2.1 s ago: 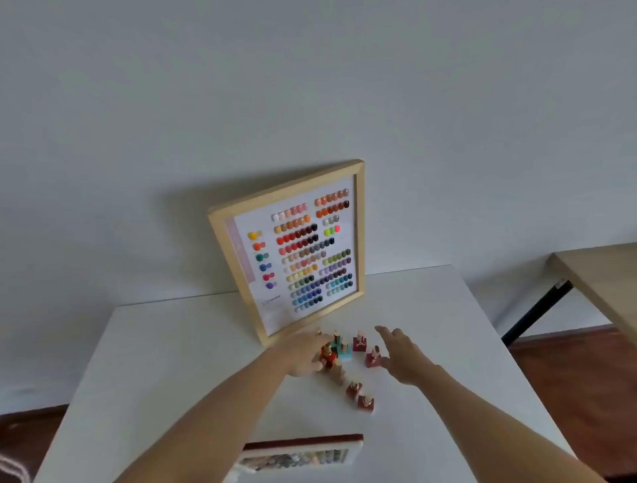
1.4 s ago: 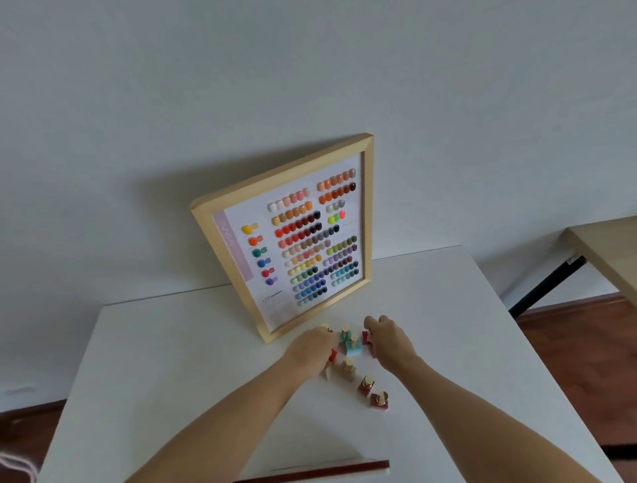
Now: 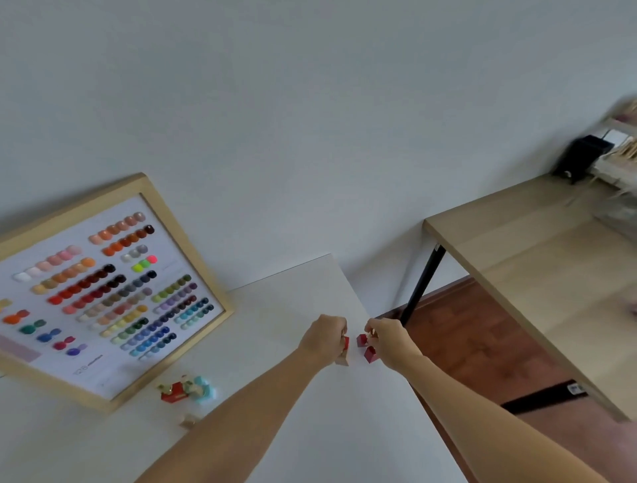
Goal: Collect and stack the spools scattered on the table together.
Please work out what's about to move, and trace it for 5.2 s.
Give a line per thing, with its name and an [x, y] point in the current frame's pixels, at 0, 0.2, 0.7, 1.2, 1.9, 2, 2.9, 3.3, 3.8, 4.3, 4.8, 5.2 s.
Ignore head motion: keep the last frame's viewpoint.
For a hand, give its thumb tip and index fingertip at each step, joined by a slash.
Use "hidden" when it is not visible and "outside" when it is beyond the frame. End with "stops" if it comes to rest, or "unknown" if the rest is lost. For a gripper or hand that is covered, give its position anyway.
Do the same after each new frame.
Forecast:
pair of turquoise bottles: [202, 388] [202, 388] [202, 388] [202, 388] [202, 388] [202, 388] [259, 390] [347, 398] [391, 384] [380, 370] stops
red bottle with gold cap: [345, 343] [355, 341] [358, 339] [347, 337] stops
red bottle with gold cap: [174, 392] [174, 392] [174, 392] [171, 396] [167, 400] [168, 404] [181, 428] [240, 390] [346, 386] [350, 381] [353, 377] [349, 370]
beige bottle with gold cap: [342, 359] [353, 356] stops
beige bottle with gold cap: [190, 422] [190, 422] [190, 422] [190, 422] [190, 422] [190, 422] [196, 417] [256, 380] [361, 379] [367, 364] stops
left hand: [335, 334]/[338, 338] [345, 337]/[348, 339] [360, 350]/[349, 331] [217, 355]/[216, 331] [160, 395]/[168, 386] [161, 398]/[168, 391] [186, 414]/[188, 407] [244, 374]/[249, 367] [356, 370]/[361, 365] [371, 360]/[373, 357] [351, 374]/[352, 351] [241, 396]/[246, 382]
right hand: [376, 339]/[368, 333] [373, 341]/[367, 336] [366, 354]/[367, 325] [329, 376]/[321, 346] [192, 397]/[193, 368] [189, 394]/[189, 364] [255, 379]/[250, 376] [353, 392]/[347, 388] [404, 380]/[397, 372] [387, 363]/[379, 354] [384, 381]/[384, 351] [333, 422]/[334, 396]

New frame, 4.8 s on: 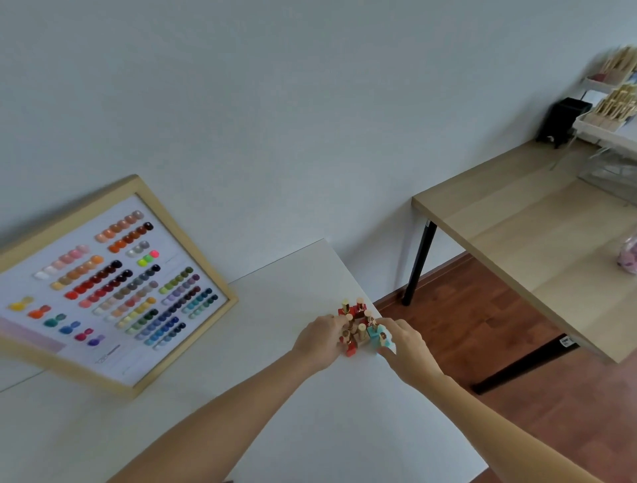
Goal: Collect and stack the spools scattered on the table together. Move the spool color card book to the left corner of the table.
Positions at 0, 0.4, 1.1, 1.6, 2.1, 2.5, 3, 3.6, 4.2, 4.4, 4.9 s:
dusty rose bottle with gold cap: [226, 410] [226, 410] [222, 411] [220, 395] [314, 369] [369, 371] [374, 363] [370, 390] [364, 430] [364, 430] hidden
dusty rose bottle with gold cap: [238, 420] [238, 420] [238, 420] [254, 423] [371, 389] [398, 369] [392, 359] [386, 377] [386, 377] [386, 377] hidden
left hand: [345, 341]/[345, 322] [245, 368]/[249, 357] [212, 407]/[219, 398] [209, 390]/[214, 379] [309, 359]/[308, 360] [368, 359]/[365, 352] [376, 352]/[375, 341] [336, 377]/[328, 349] outside outside outside
right hand: [377, 345]/[374, 319] [331, 383]/[330, 362] [230, 425]/[235, 406] [249, 421]/[251, 415] [376, 386]/[374, 378] [402, 367]/[399, 356] [398, 354]/[391, 344] [370, 360]/[369, 344] outside outside outside

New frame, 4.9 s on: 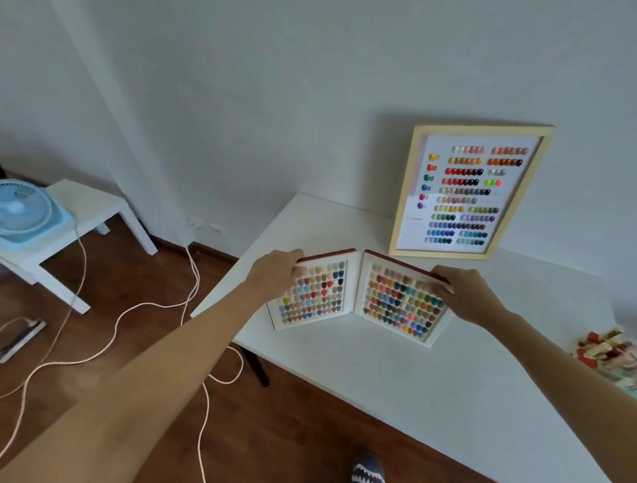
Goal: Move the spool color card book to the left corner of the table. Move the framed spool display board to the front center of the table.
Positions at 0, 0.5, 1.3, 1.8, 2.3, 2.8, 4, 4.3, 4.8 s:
color card book: [357, 289] [321, 262] [264, 238] [262, 236] [249, 244] stops
left hand: [302, 264]/[300, 261] [275, 241]/[267, 238] [218, 214]/[215, 215] [240, 200]/[228, 185] [377, 181]/[376, 155] [413, 214]/[408, 186] [413, 190]/[409, 160] [413, 192]/[408, 163] [411, 198]/[411, 163]
right hand: [425, 284]/[428, 285] [381, 237]/[383, 237] [296, 199]/[300, 201] [303, 190]/[307, 189] [423, 196]/[427, 195] [511, 225]/[518, 217] [499, 227]/[526, 192] [499, 228]/[524, 194] [503, 230]/[534, 195]

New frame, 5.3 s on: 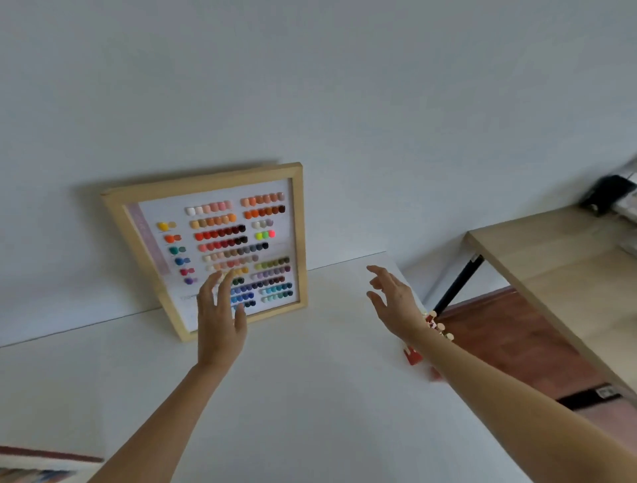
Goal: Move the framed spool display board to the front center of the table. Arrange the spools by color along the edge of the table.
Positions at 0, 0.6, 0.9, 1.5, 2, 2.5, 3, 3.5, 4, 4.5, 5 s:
pair of dark pink bottles: [434, 322] [434, 322] [434, 322] [434, 322] [435, 324] [434, 325] [430, 308] [396, 259] [386, 248] [386, 245] [382, 251]
red bottle with gold cap: [411, 323] [411, 323] [411, 323] [411, 323] [411, 323] [416, 324] [399, 313] [373, 264] [371, 253] [366, 250] [366, 250]
red bottle with gold cap: [412, 355] [412, 355] [412, 355] [410, 354] [398, 331] [394, 328] [391, 326] [368, 273] [369, 266] [369, 259] [368, 261]
left hand: [242, 303]/[233, 272] [386, 338]/[391, 318] [430, 344]/[432, 329] [419, 343]/[419, 337] [409, 314]/[403, 312] [414, 317]/[417, 306] [396, 304]/[399, 296] [369, 258]/[372, 252] [366, 245]/[369, 240] [375, 252]/[369, 251] [366, 264]/[366, 263]
right hand: [371, 290]/[370, 267] [480, 318]/[473, 311] [469, 323]/[461, 321] [445, 327]/[434, 324] [438, 327]/[433, 306] [432, 319]/[425, 311] [428, 296]/[423, 294] [397, 253]/[394, 250] [388, 245]/[384, 240] [388, 249]/[383, 240] [389, 256]/[383, 253]

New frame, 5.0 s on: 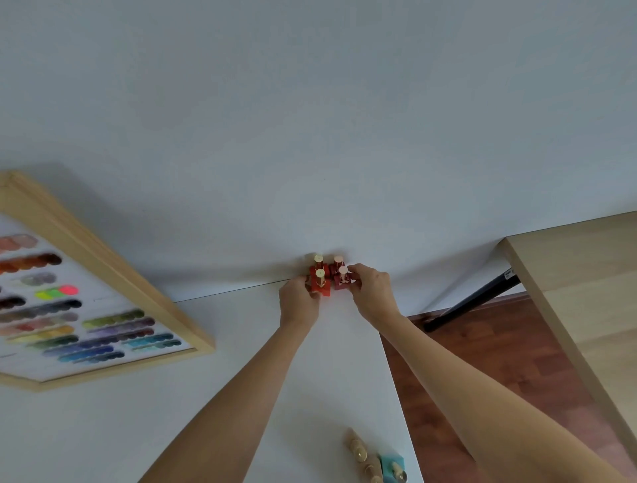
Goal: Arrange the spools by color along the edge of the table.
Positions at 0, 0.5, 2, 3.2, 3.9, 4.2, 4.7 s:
pair of turquoise bottles: [393, 469] [393, 469] [393, 473] [350, 396] [302, 292] [297, 289] [303, 287]
beige bottle with gold cap: [356, 445] [356, 445] [375, 463] [295, 387] [282, 295] [283, 285] [278, 280]
beige bottle with gold cap: [372, 469] [372, 469] outside [297, 405] [281, 308] [284, 297] [282, 298]
left hand: [313, 291]/[317, 288] [313, 289]/[318, 292] outside/[380, 474] [297, 403]/[294, 390] [277, 306]/[278, 304] [277, 290]/[282, 291] [296, 314]/[265, 273]
right hand: [354, 281]/[347, 273] [352, 282]/[348, 287] outside/[395, 460] [357, 389]/[348, 381] [305, 280]/[298, 278] [315, 281]/[299, 278] [331, 287]/[320, 267]

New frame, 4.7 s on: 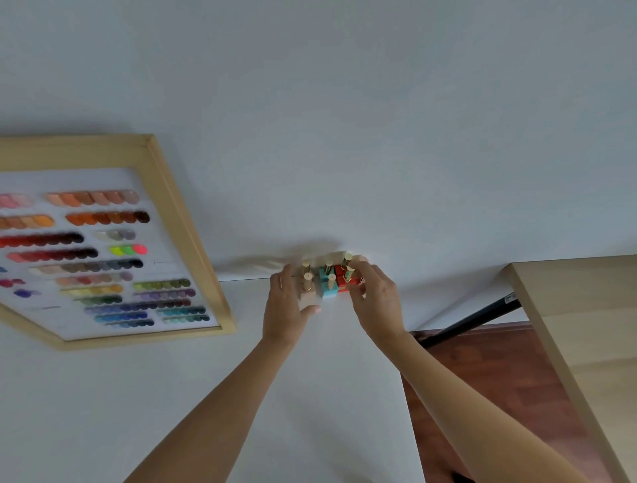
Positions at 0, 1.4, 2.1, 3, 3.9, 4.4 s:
beige bottle with gold cap: [307, 273] [317, 266] stops
beige bottle with gold cap: [309, 290] [315, 284] [318, 283] stops
dusty rose bottle with gold cap: hidden hidden hidden outside [306, 391] [301, 287]
dusty rose bottle with gold cap: outside outside outside outside [360, 423] [322, 319]
left hand: [319, 307]/[295, 265] [315, 296]/[312, 282] [319, 295]/[314, 283] outside [301, 385]/[302, 375] [291, 279]/[298, 279]
right hand: [357, 285]/[349, 265] [368, 284]/[364, 279] [369, 289]/[366, 276] outside [376, 417]/[375, 402] [335, 312]/[335, 301]

